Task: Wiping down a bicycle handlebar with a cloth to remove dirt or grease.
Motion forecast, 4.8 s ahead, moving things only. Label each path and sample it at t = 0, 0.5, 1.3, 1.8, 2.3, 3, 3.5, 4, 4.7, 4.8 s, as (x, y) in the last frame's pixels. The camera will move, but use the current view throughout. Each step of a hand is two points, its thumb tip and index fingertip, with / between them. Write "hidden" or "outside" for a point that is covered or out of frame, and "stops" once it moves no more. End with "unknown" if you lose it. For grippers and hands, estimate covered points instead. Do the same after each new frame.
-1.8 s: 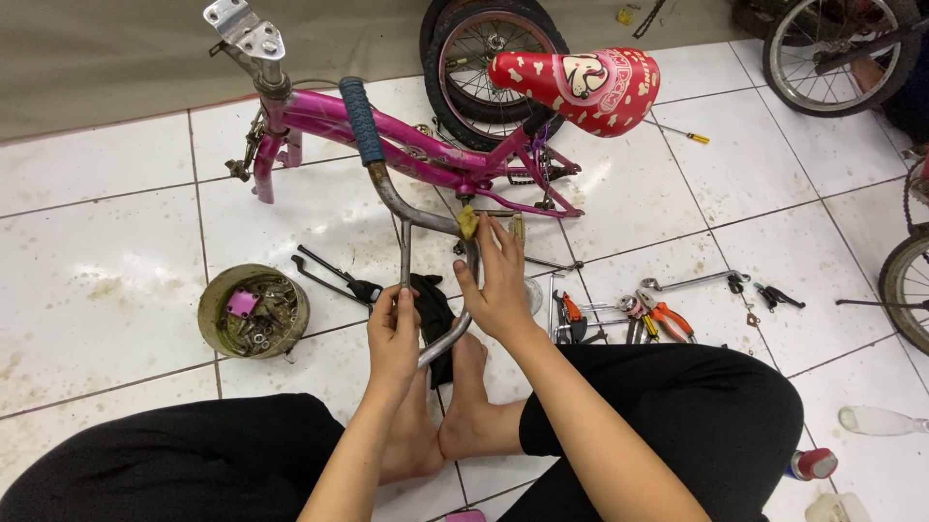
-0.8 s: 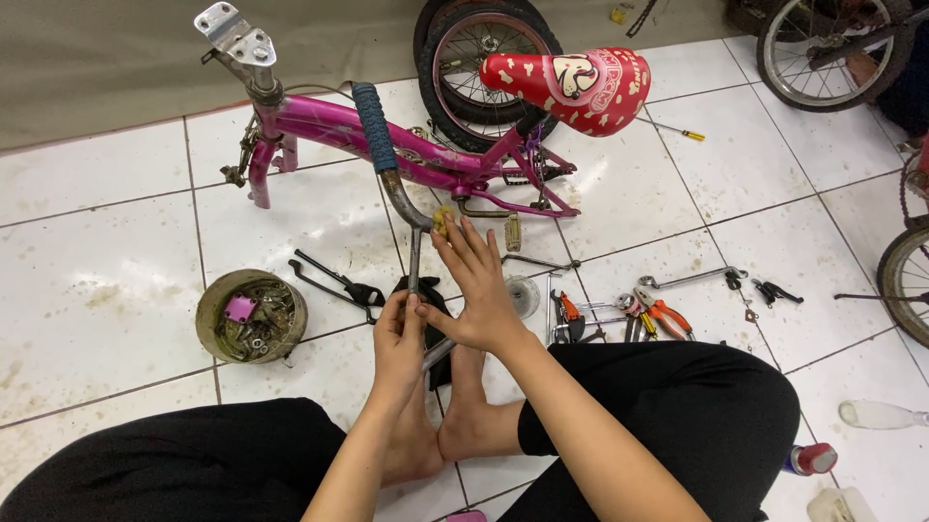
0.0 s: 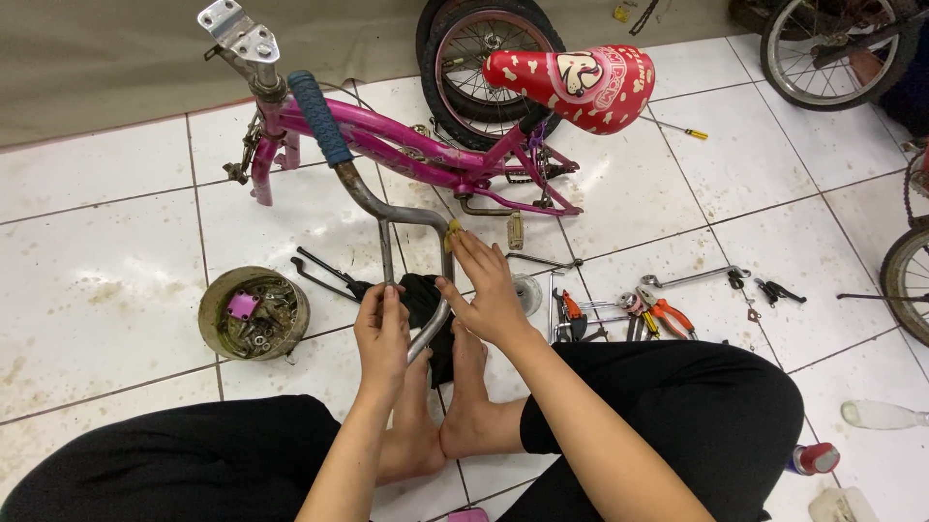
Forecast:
metal handlebar with blue grips: (447, 268) (407, 260) (404, 262) (412, 262) (428, 261) (458, 275) stops
small yellow sponge: (453, 232) (415, 303) (384, 371) (399, 341) (405, 331) (418, 337) (410, 345) (423, 319) (412, 344) (409, 345)
left hand: (387, 289)/(405, 291) (351, 277)/(371, 283) (364, 275)/(378, 279) (378, 276)/(392, 284) (390, 279)/(405, 286) (405, 284)/(420, 290) (407, 285)/(418, 289) (413, 288)/(423, 291) (380, 281)/(424, 297) (364, 286)/(423, 300)
right hand: (435, 280)/(449, 231) (417, 329)/(410, 305) (390, 378)/(384, 375) (401, 353)/(396, 348) (403, 345)/(410, 321) (407, 355)/(417, 334) (418, 361)/(423, 342) (414, 333)/(421, 321) (408, 358)/(427, 362) (405, 359)/(425, 363)

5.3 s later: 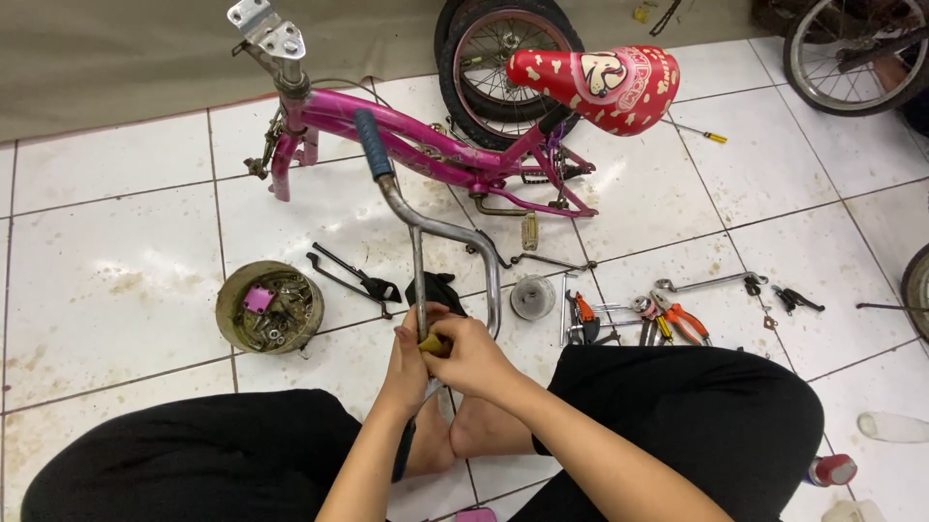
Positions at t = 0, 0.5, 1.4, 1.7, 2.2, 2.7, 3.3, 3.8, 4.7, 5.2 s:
metal handlebar with blue grips: (493, 294) (458, 271) (482, 291) (478, 286) (528, 311) (519, 302) (522, 298) (510, 290) (491, 277) (452, 254)
small yellow sponge: (431, 344) (436, 315) (471, 255) (472, 244) (530, 224) (516, 230) (518, 227) (520, 224) (500, 244) (469, 290)
left hand: (390, 317)/(452, 305) (453, 349)/(442, 275) (468, 321)/(452, 284) (452, 308)/(436, 275) (494, 336)/(485, 301) (497, 330)/(473, 293) (461, 321)/(467, 301) (449, 316)/(461, 296) (414, 301)/(433, 277) (362, 290)/(382, 261)
right hand: (426, 354)/(437, 361) (428, 331)/(434, 312) (481, 263)/(477, 252) (474, 266)/(469, 245) (510, 233)/(517, 223) (500, 241)/(494, 229) (513, 233)/(516, 220) (526, 234)/(518, 223) (506, 252)/(496, 235) (472, 288)/(462, 280)

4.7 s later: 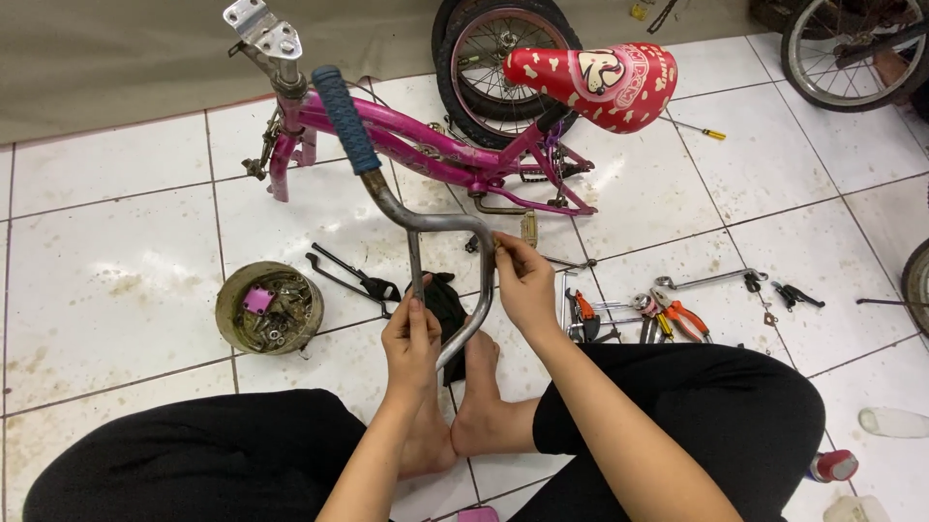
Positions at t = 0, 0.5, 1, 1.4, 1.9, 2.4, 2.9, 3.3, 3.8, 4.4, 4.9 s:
metal handlebar with blue grips: (486, 277) (447, 255) (415, 252) (397, 254) (396, 266) (431, 262) (418, 289) (415, 278) (444, 278) (432, 292) (491, 315)
small yellow sponge: (495, 244) (465, 291) (412, 350) (453, 326) (494, 301) (525, 282) (526, 297) stops
black cloth: (446, 309) (446, 309) (446, 309) (446, 309) (446, 309) (446, 309) (446, 309) (446, 309) (448, 342) (463, 343) (483, 267)
left hand: (410, 302)/(428, 278) (357, 292)/(377, 263) (332, 296)/(350, 265) (316, 305)/(322, 271) (327, 297)/(327, 263) (366, 295)/(369, 255) (435, 318)/(400, 259) (430, 298)/(398, 267) (423, 291)/(413, 277) (419, 294)/(398, 284) (493, 333)/(471, 311)
right hand: (501, 252)/(491, 235) (468, 288)/(458, 280) (417, 339)/(418, 333) (407, 364)/(409, 357) (532, 304)/(524, 300) (532, 300)/(522, 281) (431, 397)/(436, 359) (447, 396)/(430, 376) (460, 379)/(459, 367) (497, 293)/(472, 297) (485, 262)/(498, 213)

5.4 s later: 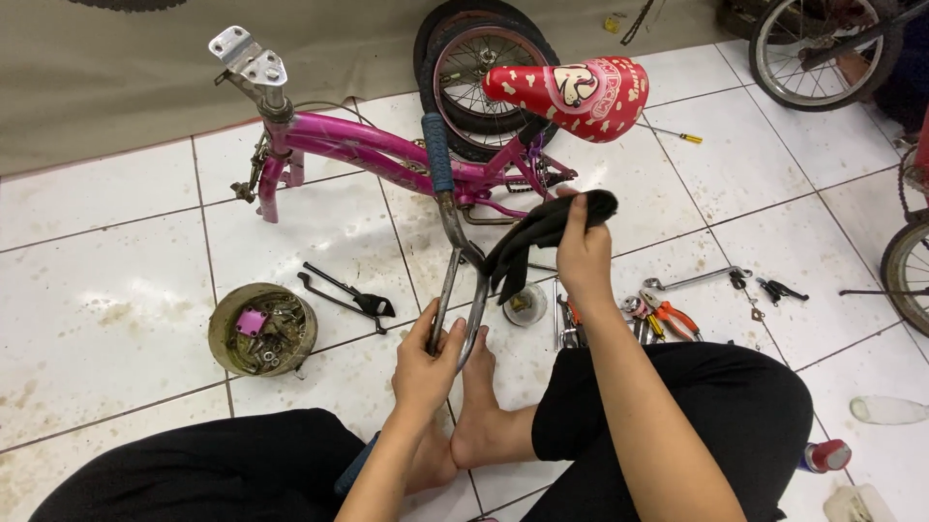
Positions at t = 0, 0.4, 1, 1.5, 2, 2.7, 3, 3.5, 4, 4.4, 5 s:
metal handlebar with blue grips: (479, 304) (481, 317) (511, 330) (505, 322) (510, 319) (496, 308) (476, 299) (495, 302) (487, 300) (470, 292) (452, 285)
black cloth: (540, 232) (448, 227) (528, 288) (513, 284) (511, 286) (489, 281) (497, 278) (510, 243) (472, 290) (449, 317) (441, 318)
left hand: (462, 326)/(439, 310) (474, 335)/(448, 313) (494, 351)/(495, 334) (487, 340)/(482, 337) (478, 340)/(479, 339) (468, 328)/(471, 342) (451, 315)/(453, 302) (453, 316)/(459, 294) (431, 319)/(438, 298) (402, 308)/(413, 288) (385, 303)/(396, 282)
right hand: (568, 194)/(546, 206) (459, 260)/(457, 239) (517, 249)/(515, 248) (499, 238)/(507, 252) (494, 242)/(508, 253) (508, 234)/(493, 262) (508, 245)/(496, 266) (518, 258)/(491, 216) (507, 243)/(482, 257) (485, 277)/(465, 287) (468, 276)/(463, 307)

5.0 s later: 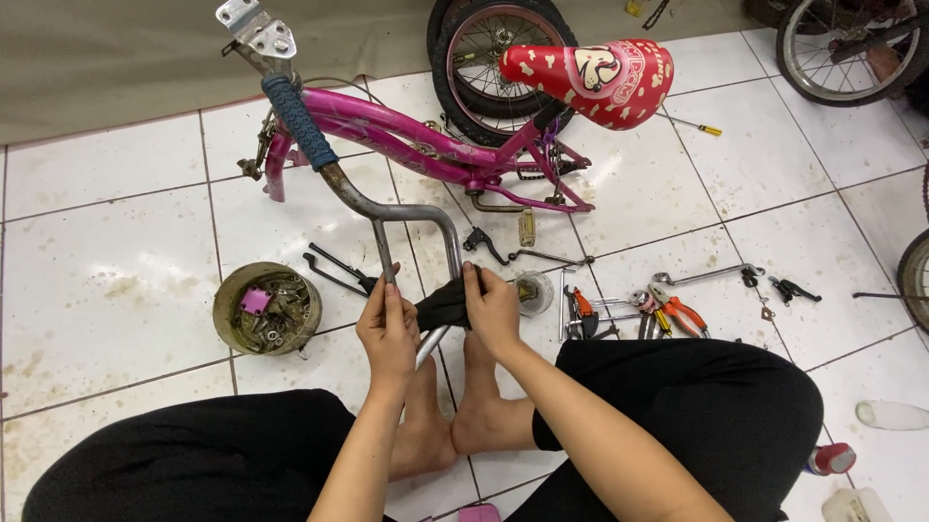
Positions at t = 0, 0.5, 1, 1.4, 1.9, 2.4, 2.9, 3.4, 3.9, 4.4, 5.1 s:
metal handlebar with blue grips: (456, 271) (465, 272) (473, 278) (502, 284) (499, 284) (499, 288) (478, 280) (472, 279) (484, 285) (461, 272) (450, 265)
black cloth: (444, 304) (513, 224) (481, 269) (504, 252) (474, 278) (470, 294) (447, 313) (431, 328) (407, 366) (399, 366) (400, 372)
left hand: (388, 288)/(399, 266) (399, 290)/(409, 269) (409, 292)/(418, 271) (426, 294)/(443, 275) (427, 295)/(442, 276) (428, 299)/(440, 279) (407, 292)/(418, 278) (376, 272)/(397, 289) (392, 282)/(403, 291) (399, 283)/(404, 292) (412, 286)/(410, 296)
right hand: (473, 263)/(467, 294) (592, 198)/(554, 215) (511, 203)/(499, 216) (542, 192)/(566, 209) (507, 222)/(488, 221) (519, 237)/(495, 266) (492, 262)/(469, 285) (467, 282)/(463, 299) (401, 364)/(396, 358) (357, 372)/(377, 361) (373, 396)/(400, 380)

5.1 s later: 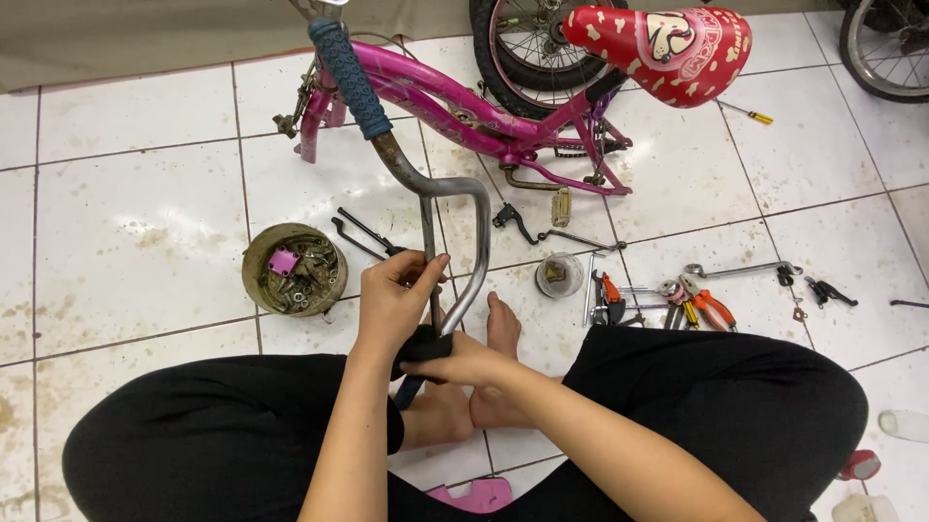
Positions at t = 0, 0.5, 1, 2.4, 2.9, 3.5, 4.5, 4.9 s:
metal handlebar with blue grips: (482, 242) (487, 242) (530, 270) (532, 271) (535, 273) (529, 269) (532, 261) (550, 271)
black cloth: (422, 347) (467, 290) (518, 265) (514, 269) (537, 249) (478, 292) (459, 307) (469, 284)
left hand: (443, 260)/(440, 270) (428, 254)/(435, 275) (456, 274)/(460, 291) (457, 378)/(441, 354) (449, 381)/(438, 344) (457, 372)/(434, 321) (456, 347)/(433, 303) (461, 363)/(434, 310)
right hand: (397, 368)/(420, 354) (471, 280)/(469, 266) (524, 270)/(513, 219) (549, 222)/(520, 223) (585, 210)/(557, 215) (507, 251)/(499, 255) (452, 320)/(462, 314) (460, 283)/(470, 280)

